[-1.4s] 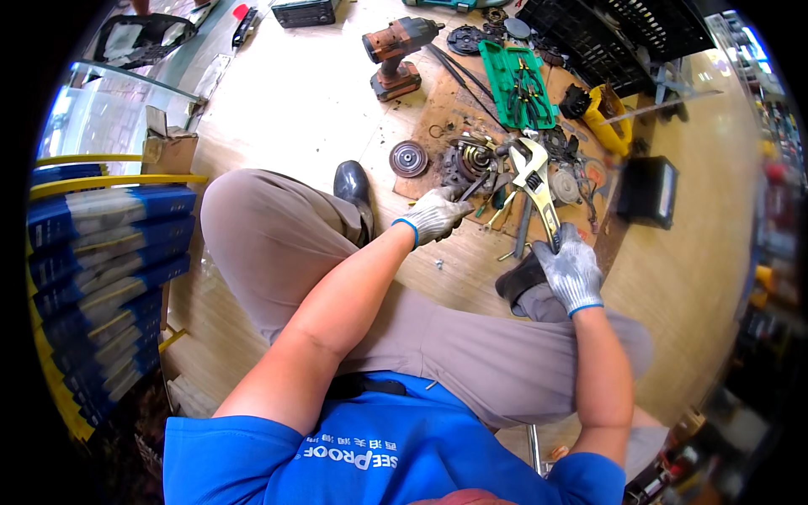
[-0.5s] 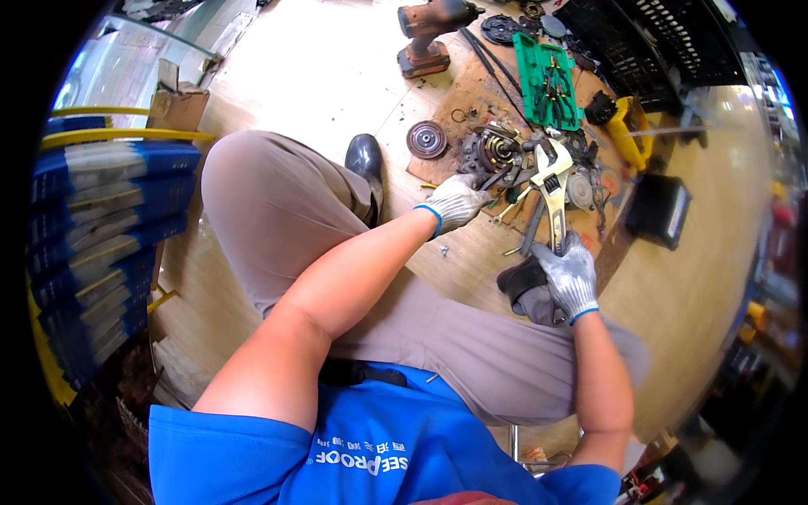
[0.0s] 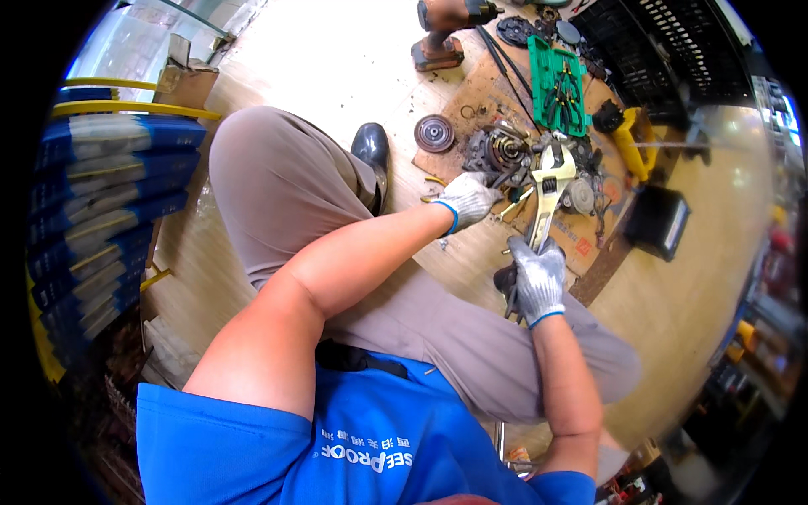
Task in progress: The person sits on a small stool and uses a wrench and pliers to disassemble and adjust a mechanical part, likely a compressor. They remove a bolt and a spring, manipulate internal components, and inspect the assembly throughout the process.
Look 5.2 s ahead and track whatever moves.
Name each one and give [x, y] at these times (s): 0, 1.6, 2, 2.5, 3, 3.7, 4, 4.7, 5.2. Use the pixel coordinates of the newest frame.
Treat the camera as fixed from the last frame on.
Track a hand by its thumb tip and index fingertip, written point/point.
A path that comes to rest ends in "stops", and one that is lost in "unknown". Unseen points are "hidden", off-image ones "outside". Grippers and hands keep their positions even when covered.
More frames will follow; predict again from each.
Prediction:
large silver adjustable wrench: [544, 215] [528, 224] [527, 222] [525, 224] [580, 216] [527, 218] [516, 228] stops
dark metal pry bar: [497, 183] [500, 182] [502, 176] [497, 184] [466, 186] [463, 237] [442, 235] stops
grey compressor with gear puller attached: [497, 150] [497, 150] [497, 150] [497, 150] [497, 150] [497, 150] [497, 150] [517, 200] [613, 286]
left hand: [504, 196]/[499, 193] [506, 196]/[505, 186] [505, 195]/[504, 184] [491, 198]/[491, 192] [430, 193]/[428, 190] [420, 211]/[419, 203] [435, 163]/[419, 139] [559, 125]/[526, 112] [591, 189]/[636, 226]
right hand: [514, 240]/[521, 249] [520, 223]/[514, 221] [518, 219]/[511, 219] [517, 220]/[508, 217] [575, 204]/[559, 197] [503, 226]/[509, 232] [499, 190]/[509, 192] [599, 131]/[583, 149] [768, 161]/[741, 159]

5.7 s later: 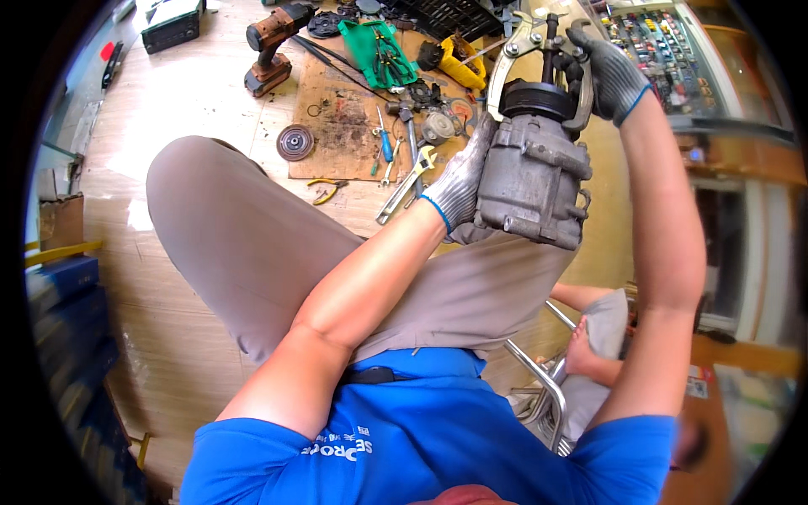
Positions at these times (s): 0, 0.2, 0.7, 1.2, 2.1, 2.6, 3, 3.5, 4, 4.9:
grey compressor with gear puller attached: [534, 164] [527, 169] [494, 183] [479, 191] [476, 194] [464, 192] [448, 188] [432, 187] [429, 185] [431, 170]
left hand: [484, 107]/[531, 131] [480, 116]/[526, 141] [466, 162]/[468, 145] [457, 156]/[445, 165] [450, 159]/[447, 165] [432, 160]/[449, 175] [450, 179]/[458, 179] [425, 198]/[422, 195] [425, 201]/[416, 197] [353, 137]/[341, 142]
right hand: [568, 28]/[560, 45] [560, 44]/[553, 58] [532, 90]/[522, 101] [510, 110]/[501, 121] [508, 114]/[498, 124] [502, 108]/[496, 115] [483, 100]/[475, 107] [473, 117]/[469, 104] [464, 116]/[458, 102] [440, 120]/[434, 115]

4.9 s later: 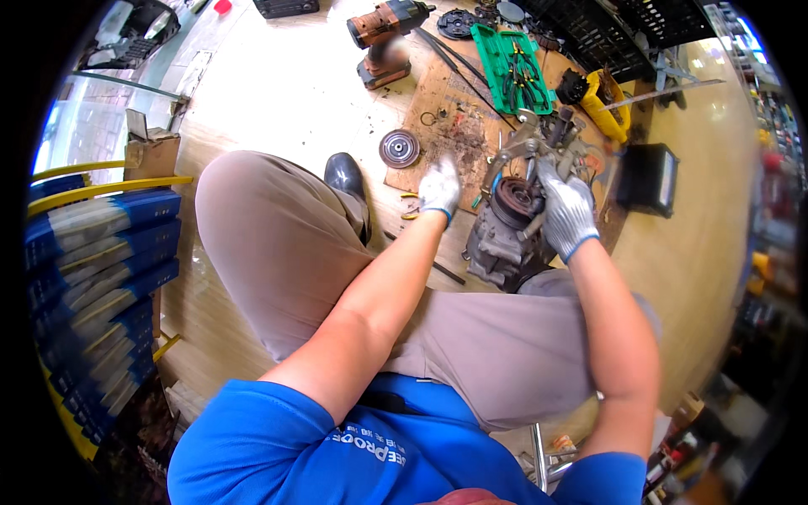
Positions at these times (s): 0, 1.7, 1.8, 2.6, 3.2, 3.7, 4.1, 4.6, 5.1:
large silver adjustable wrench: hidden [494, 220] [494, 218] [522, 214] [582, 241] [522, 222] [509, 217] stops
grey compressor with gear puller attached: [508, 230] [463, 138] [463, 138] [463, 138] [458, 136] [449, 135] stops
left hand: [447, 161]/[438, 160] [477, 111]/[477, 74] [472, 111]/[468, 74] [451, 81]/[428, 59] [466, 146]/[473, 160] [478, 128]/[479, 135] [496, 153]/[505, 134] [495, 125]/[501, 145] [496, 124]/[502, 152]
right hand: [535, 174]/[533, 165] [492, 221]/[494, 228] [491, 219]/[495, 225] [528, 196]/[524, 200] [610, 177]/[581, 174] [524, 162]/[506, 177] [517, 151]/[490, 164] [521, 142]/[492, 168] [519, 149]/[494, 174]

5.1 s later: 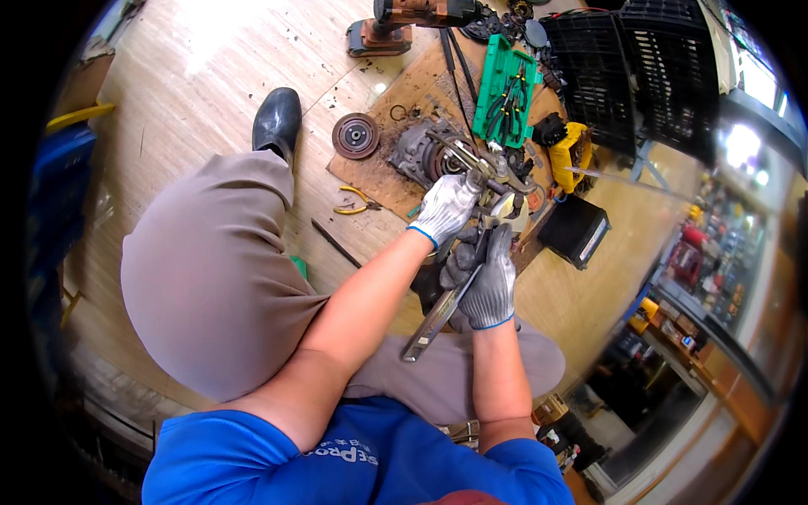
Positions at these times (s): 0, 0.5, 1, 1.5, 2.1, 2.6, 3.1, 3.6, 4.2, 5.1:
large silver adjustable wrench: [463, 280] [486, 269] [479, 273] [474, 281] [465, 280] [459, 277] [459, 278] [440, 257] [459, 279] [465, 283]
dark metal pry bar: [345, 252] [345, 252] [345, 252] [346, 250] [348, 237] [341, 216] [351, 196] [365, 168] [316, 165] [376, 159]
left hand: [483, 177]/[470, 196] [477, 196]/[473, 193] [470, 180]/[466, 190] [387, 255]/[381, 254] [361, 228]/[355, 223] [370, 241]/[353, 245] [341, 245]/[330, 240] [338, 213]/[342, 202] [318, 187]/[321, 162] [335, 144]/[375, 116]
right hand: [501, 227]/[466, 239] [473, 263]/[461, 272] [462, 306]/[442, 313] [461, 296]/[437, 307] [451, 286]/[425, 298] [454, 275]/[423, 289] [450, 284]/[419, 300] [433, 267]/[396, 271] [459, 289]/[421, 283] [465, 284]/[426, 292]

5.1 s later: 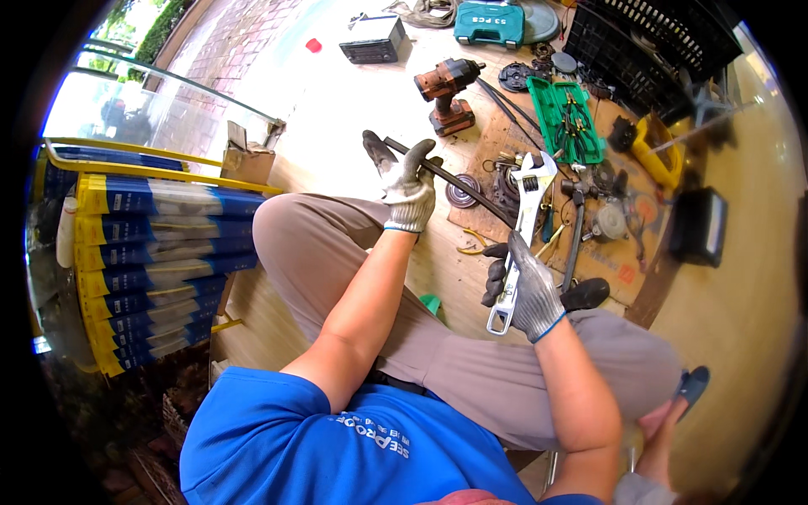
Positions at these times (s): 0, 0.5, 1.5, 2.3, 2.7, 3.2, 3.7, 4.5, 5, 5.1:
large silver adjustable wrench: [521, 237] [523, 240] [518, 233] [536, 240] [533, 241] [527, 240] [522, 239] [529, 241] [548, 249] [548, 248]
dark metal pry bar: [452, 179] [455, 221] [475, 217] [508, 239] [480, 262] [488, 239] [496, 233] [511, 222] [521, 223] [524, 224]
left hand: [416, 170]/[427, 143] [436, 226]/[428, 223] [474, 238]/[469, 226] [506, 245]/[495, 245] [469, 284]/[465, 280] [481, 259]/[476, 260] [473, 239]/[472, 229] [513, 235]/[506, 239] [520, 239]/[512, 250] [523, 240]/[517, 251]
right hand: [516, 233]/[492, 254] [517, 235]/[494, 255] [507, 233]/[489, 260] [530, 245]/[507, 259] [528, 245]/[505, 259] [519, 240]/[496, 254] [512, 235]/[494, 256] [517, 254]/[501, 267] [536, 265]/[520, 283] [537, 264]/[520, 281]

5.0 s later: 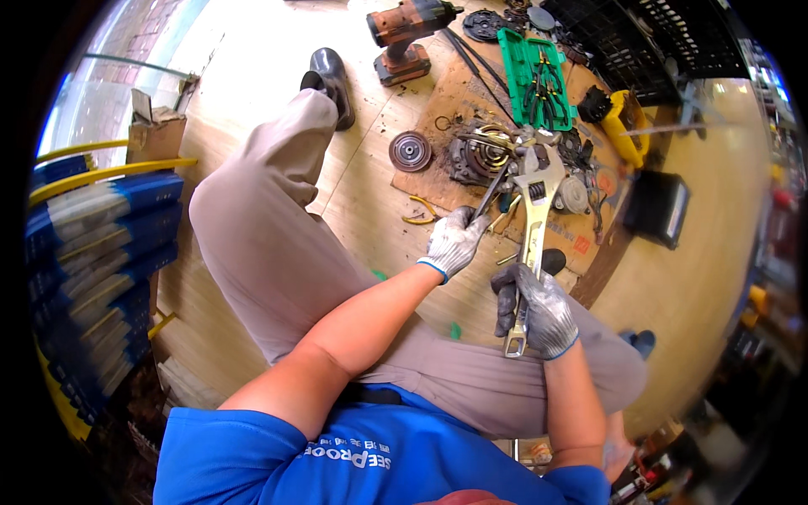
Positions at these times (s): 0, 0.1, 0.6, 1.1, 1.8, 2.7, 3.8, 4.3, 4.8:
dark metal pry bar: [486, 198] [489, 199] [478, 209] [482, 206] [523, 199] [520, 194] [457, 173] [426, 179] [451, 132]
left hand: [486, 218]/[474, 228] [490, 219]/[479, 229] [482, 243]/[468, 243] [482, 228]/[475, 230] [536, 231]/[536, 233] [536, 221]/[528, 212] [464, 199]/[446, 194] [404, 198]/[387, 192] [424, 132]/[422, 131]
right hand: [519, 266]/[498, 282] [522, 266]/[499, 281] [527, 261]/[501, 274] [525, 253]/[498, 266] [512, 248]/[480, 257] [536, 262]/[512, 268] [516, 274]/[509, 278] [507, 277]/[505, 278] [510, 280]/[504, 279]

